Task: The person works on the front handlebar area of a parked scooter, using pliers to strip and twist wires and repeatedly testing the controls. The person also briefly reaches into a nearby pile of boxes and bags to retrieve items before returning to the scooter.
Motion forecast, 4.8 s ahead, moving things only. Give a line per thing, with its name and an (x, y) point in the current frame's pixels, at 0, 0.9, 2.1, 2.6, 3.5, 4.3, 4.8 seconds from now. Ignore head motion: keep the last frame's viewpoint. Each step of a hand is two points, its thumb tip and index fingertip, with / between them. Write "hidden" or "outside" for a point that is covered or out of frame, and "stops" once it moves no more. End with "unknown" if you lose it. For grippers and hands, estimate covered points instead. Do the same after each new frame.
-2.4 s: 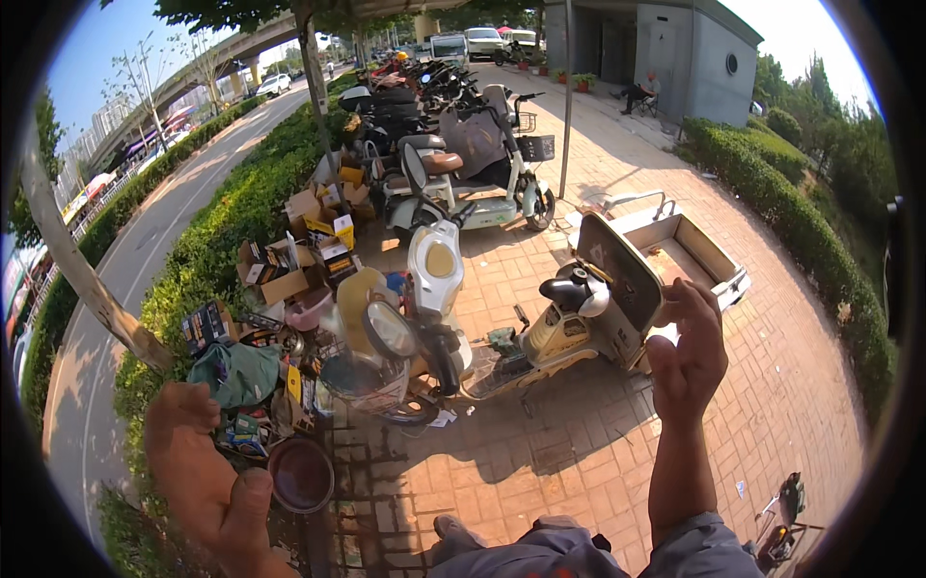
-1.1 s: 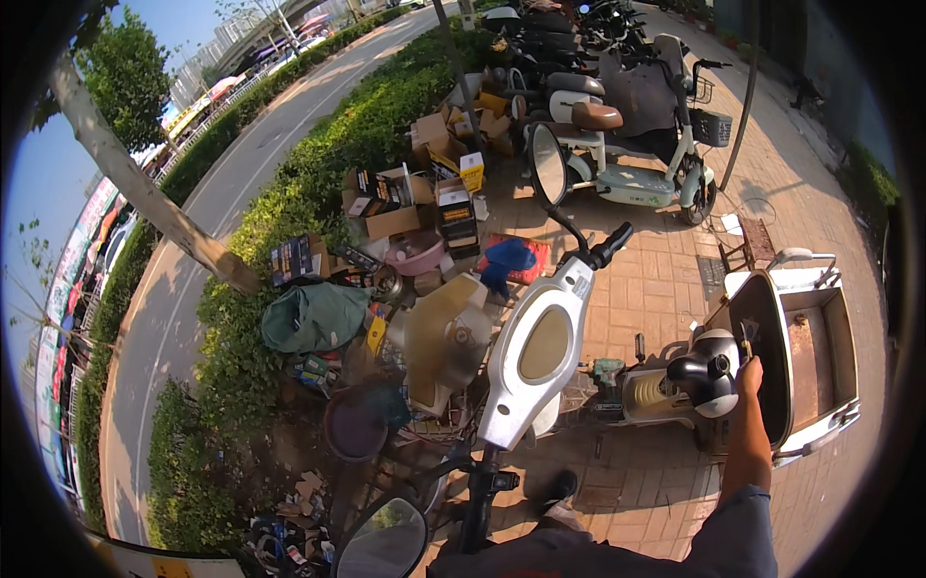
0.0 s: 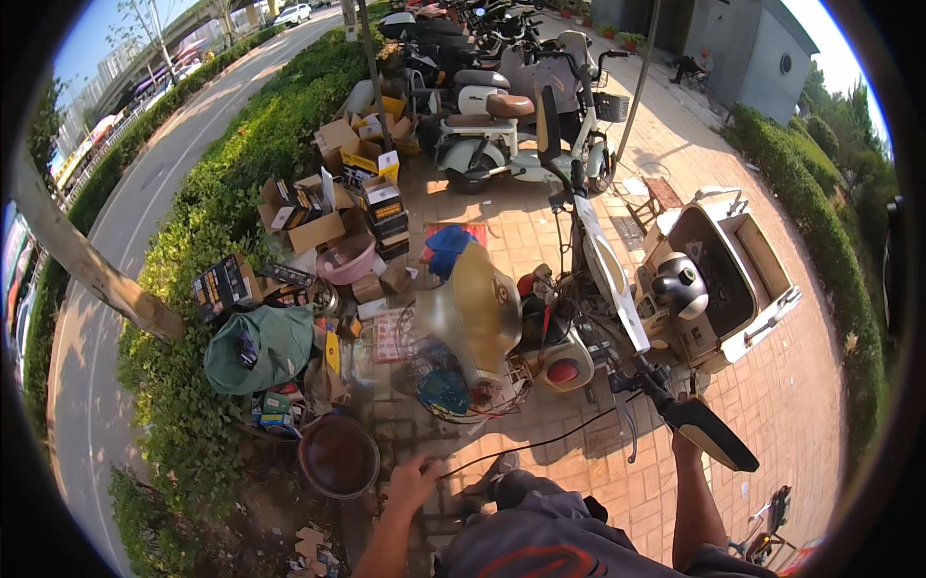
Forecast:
yellow and black pliers: (692, 387) (621, 488) hidden (488, 445) hidden hidden hidden
long black brake cable: (538, 442) (555, 434) (560, 409) (573, 429) (595, 379) (603, 373) (605, 368)
left hand: (438, 464)/(432, 455) (437, 441)/(453, 418) (446, 434)/(458, 422) (447, 443)/(451, 435) (521, 353)/(523, 340) (529, 313)/(526, 301) (536, 331)/(536, 310)
right hand: (680, 399)/(683, 403) (622, 482)/(615, 496) (435, 412)/(450, 400) (488, 459)/(486, 453) (530, 342)/(545, 328) (550, 338)/(551, 328) (553, 353)/(561, 350)

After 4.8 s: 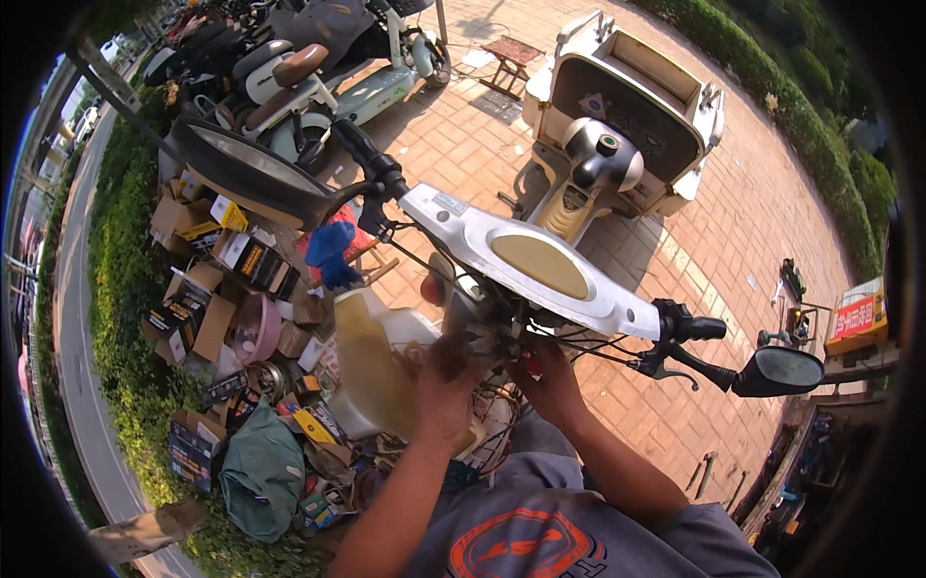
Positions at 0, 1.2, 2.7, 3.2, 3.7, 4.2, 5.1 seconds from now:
long black brake cable: (586, 348) (584, 349) (580, 356) (585, 355) (595, 353) (589, 354) (569, 370)
left hand: (480, 365)/(463, 331) (468, 342)/(477, 340) (467, 319)/(459, 311) (479, 359)/(490, 346) (459, 368)/(461, 358) (460, 335)/(464, 325) (480, 327)/(500, 320)
right hand: (513, 363)/(520, 348) (518, 369)/(509, 354) (508, 354)/(487, 346) (518, 361)/(505, 354) (567, 395)/(556, 396) (541, 407)/(535, 393) (571, 292)/(573, 279)

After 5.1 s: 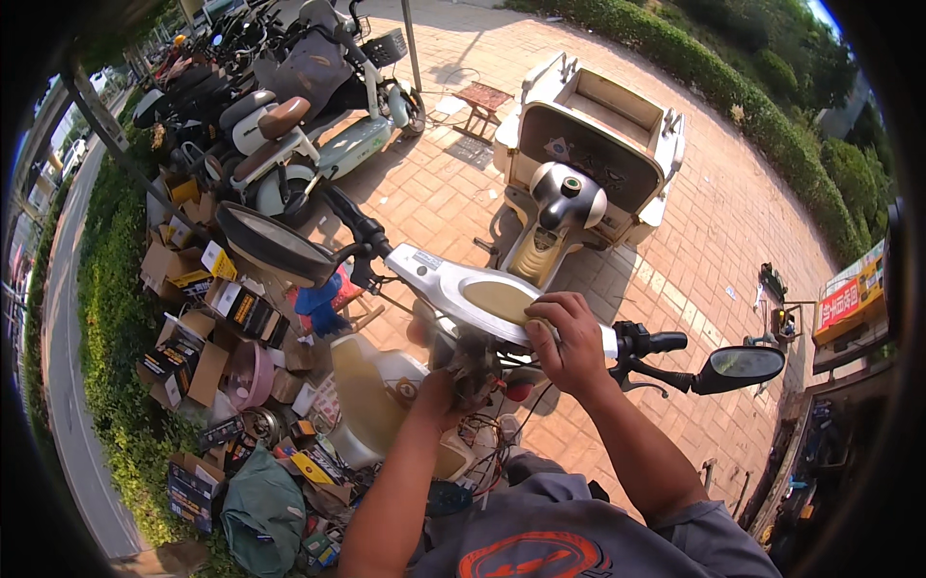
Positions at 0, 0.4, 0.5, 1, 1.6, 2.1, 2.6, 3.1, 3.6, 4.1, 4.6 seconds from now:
yellow and black pliers: hidden hidden hidden hidden (508, 458) (396, 499) (385, 486) (576, 474) (570, 453) (554, 441) (541, 442)
long black brake cable: (543, 393) (532, 408) (532, 408) (560, 378) (535, 405) stops
thin old cable piece: hidden (444, 404) (443, 400) (461, 417) (448, 431) (413, 407) (413, 407) (413, 407) hidden hidden hidden
left hand: (460, 362)/(477, 355) (430, 418)/(438, 424) (429, 422)/(438, 424) (468, 446)/(479, 444) (458, 462)/(460, 452) (353, 502)/(356, 498) (318, 466)/(326, 462) (426, 323)/(424, 299) (445, 304)/(440, 289) (475, 288)/(481, 304) (467, 304)/(468, 316)
right hand: (532, 324)/(534, 313) (536, 319)/(539, 308) (537, 323)/(541, 307) (485, 412)/(499, 394) (501, 467)/(500, 461) (409, 509)/(410, 500) (400, 505)/(407, 490) (567, 516)/(556, 494) (576, 481)/(567, 472) (563, 468)/(555, 459) (551, 463)/(536, 453)

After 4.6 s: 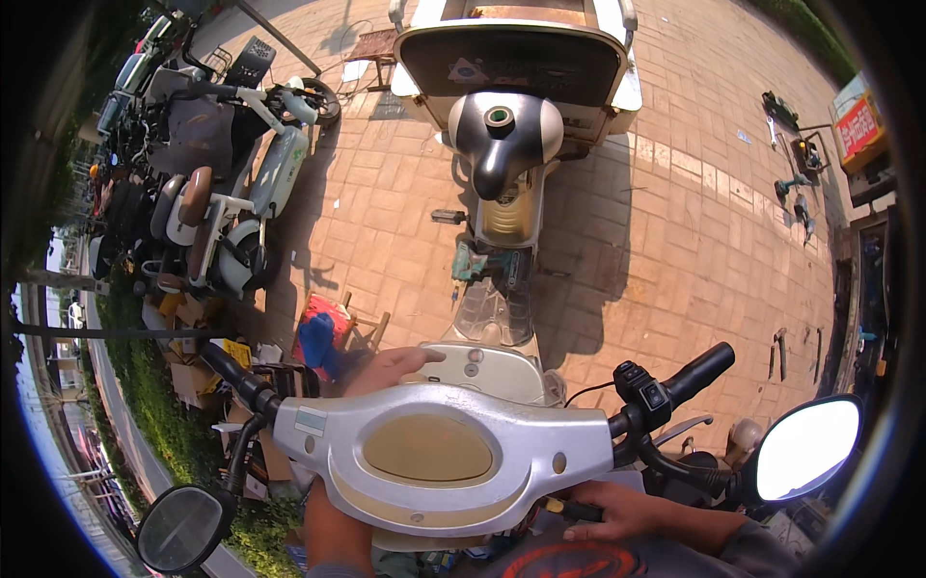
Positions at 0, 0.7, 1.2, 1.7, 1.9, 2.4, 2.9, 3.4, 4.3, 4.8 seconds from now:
yellow and black pliers: (558, 506) (553, 512) (550, 516) (554, 516) (551, 515) (534, 513) (516, 511) (517, 514) stops
thin old cable piece: hidden hidden hidden hidden hidden (442, 515) (454, 533) (475, 537) stops
left hand: (426, 361)/(439, 363) (439, 386)/(420, 387) (445, 385)/(442, 372) (407, 387)/(410, 376) (396, 395)/(397, 382) (437, 507)/(432, 496) (462, 529)/(454, 519) (477, 532)/(471, 519) (483, 525)/(472, 502) (480, 524)/(477, 516)
right hand: (567, 539)/(557, 513) (553, 536)/(536, 511) (557, 541)/(558, 518) (564, 546)/(570, 523) (559, 546)/(564, 521) (539, 535)/(535, 515) (527, 538)/(519, 517) (533, 538)/(517, 515) (536, 540)/(517, 520) (536, 541)/(517, 525)

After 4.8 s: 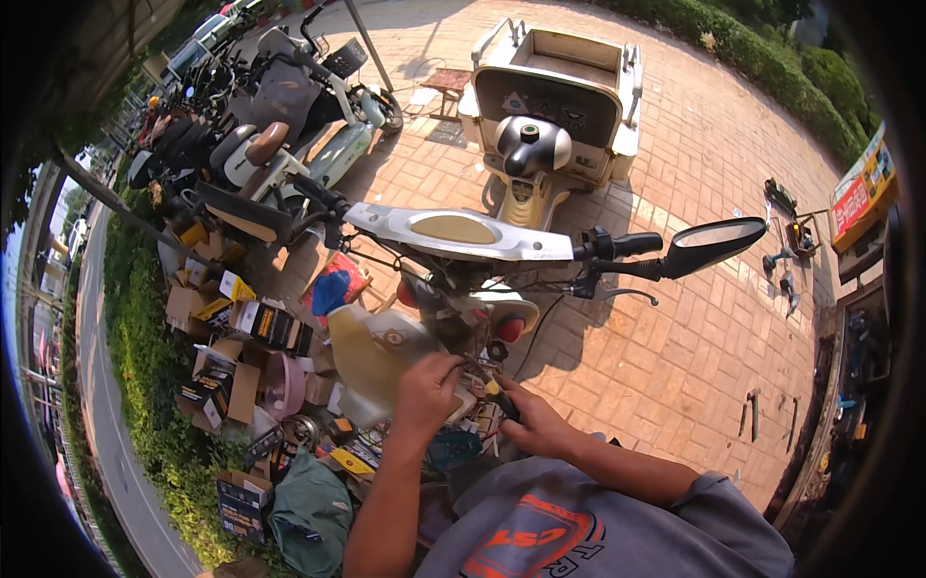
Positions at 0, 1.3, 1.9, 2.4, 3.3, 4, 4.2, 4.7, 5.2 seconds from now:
yellow and black pliers: (495, 390) (494, 384) (517, 386) (509, 346) (580, 397) (635, 343) (610, 340) (637, 329) (541, 381)
long black brake cable: (535, 329) (535, 329) (535, 329) (535, 329) (598, 350) (498, 352) (507, 314) stops
thin old cable piece: (462, 361) (474, 354) (410, 317) (384, 302) hidden (342, 508) (223, 551) (339, 542) (366, 549)
left hand: (459, 370)/(458, 360) (479, 363)/(467, 347) (426, 348)/(417, 343) (362, 314)/(362, 309) (449, 349)/(442, 335) (335, 533)/(328, 529) (238, 577)/outside (341, 552)/(336, 559) (357, 555)/(366, 557)
right hand: (504, 424)/(488, 402) (493, 409)/(497, 381) (512, 406)/(515, 383) (501, 356)/(503, 334) (575, 414)/(580, 399) (620, 362)/(612, 336) (597, 359)/(586, 333) (626, 341)/(612, 311) (535, 403)/(525, 385)

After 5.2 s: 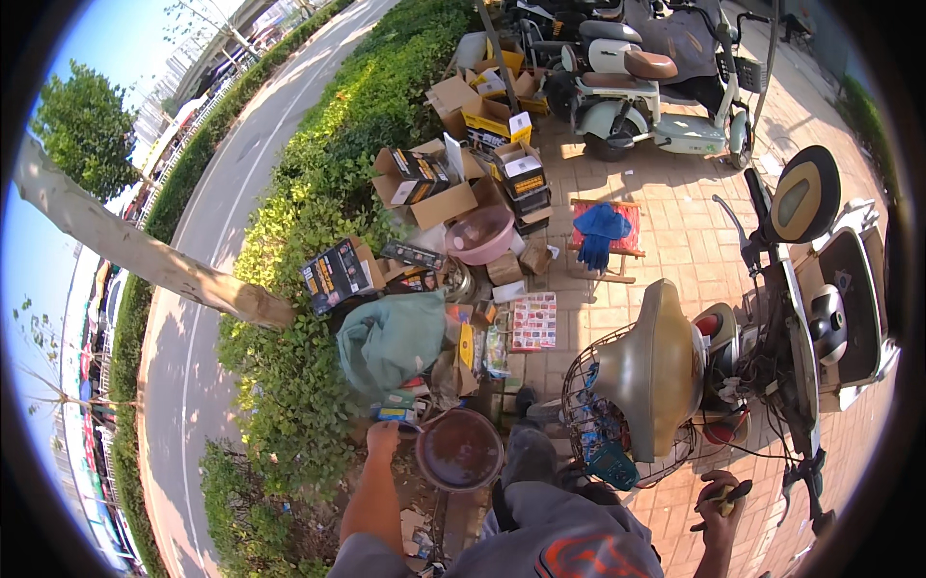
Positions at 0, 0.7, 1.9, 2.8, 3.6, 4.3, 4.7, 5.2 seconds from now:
yellow and black pliers: (722, 500) hidden (539, 460) (673, 491) (677, 531) (667, 474) (677, 472) (653, 475)
long black brake cable: (774, 426) (774, 426) (774, 426) (742, 470) (723, 448) (746, 387) (734, 457) (727, 449)
left hand: (393, 421)/(395, 428) (369, 368)/(365, 366) (466, 291)/(468, 281) (654, 454)/(657, 457) (610, 398)/(628, 400) (665, 279)/(682, 283) (637, 385)/(650, 390) (598, 409)/(602, 403)
right hand: (702, 508)/(711, 490) (541, 452)/(544, 432) (515, 459)/(540, 440) (660, 497)/(676, 472) (662, 528)/(661, 523) (657, 483)/(659, 465) (666, 478)/(668, 466) (650, 490)/(658, 474)

